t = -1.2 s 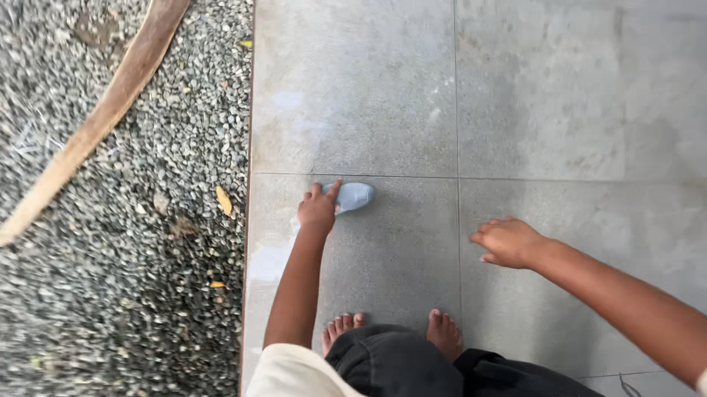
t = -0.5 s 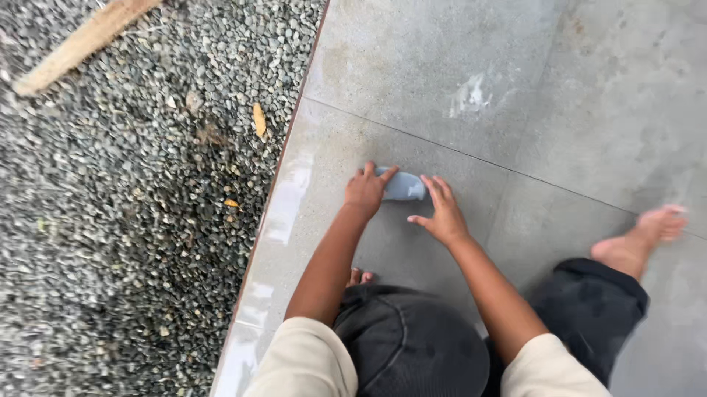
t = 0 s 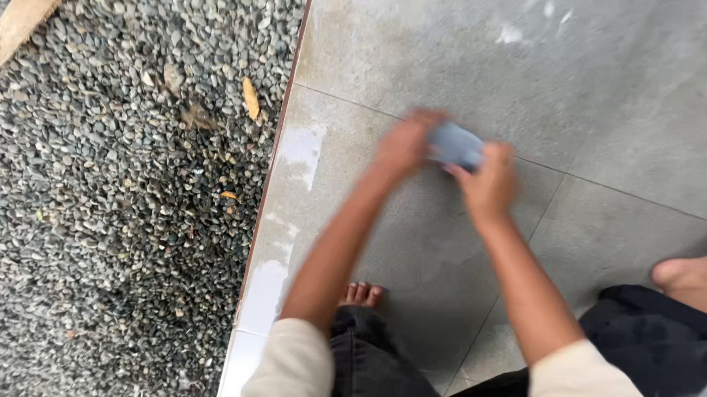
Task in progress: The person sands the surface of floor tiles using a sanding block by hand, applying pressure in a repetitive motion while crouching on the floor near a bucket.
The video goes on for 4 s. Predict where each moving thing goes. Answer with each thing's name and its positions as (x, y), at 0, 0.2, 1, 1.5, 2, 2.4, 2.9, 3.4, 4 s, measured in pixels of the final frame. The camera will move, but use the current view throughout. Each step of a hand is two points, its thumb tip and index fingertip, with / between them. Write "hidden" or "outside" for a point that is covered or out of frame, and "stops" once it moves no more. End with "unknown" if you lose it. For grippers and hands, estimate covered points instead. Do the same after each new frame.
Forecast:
light blue sanding block: (456, 147) (330, 107) (350, 103) (397, 129) (495, 210) (307, 123) (472, 205) (414, 168) (365, 141)
left hand: (434, 157)/(442, 125) (327, 125)/(325, 84) (344, 119)/(338, 76) (379, 141)/(384, 110) (469, 216)/(478, 183) (310, 145)/(298, 108) (452, 215)/(459, 177) (393, 184)/(394, 142) (361, 148)/(361, 125)
right hand: (448, 174)/(478, 161) (348, 140)/(376, 113) (361, 142)/(385, 119) (397, 159)/(422, 142) (478, 229)/(513, 221) (326, 152)/(345, 136) (462, 225)/(494, 218) (411, 196)/(435, 166) (375, 178)/(383, 132)

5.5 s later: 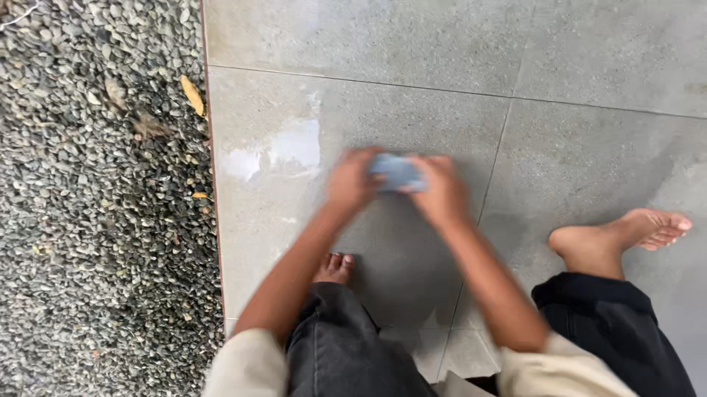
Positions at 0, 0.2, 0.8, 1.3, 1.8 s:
light blue sanding block: (395, 173) (467, 167) (453, 169) (335, 225) (442, 188)
left hand: (383, 184)/(385, 157) (449, 179)/(450, 149) (436, 181)/(430, 153) (334, 239)/(321, 216) (426, 206)/(417, 181)
right hand: (404, 198)/(410, 166) (463, 193)/(478, 160) (454, 194)/(467, 163) (361, 242)/(356, 212) (444, 213)/(458, 183)

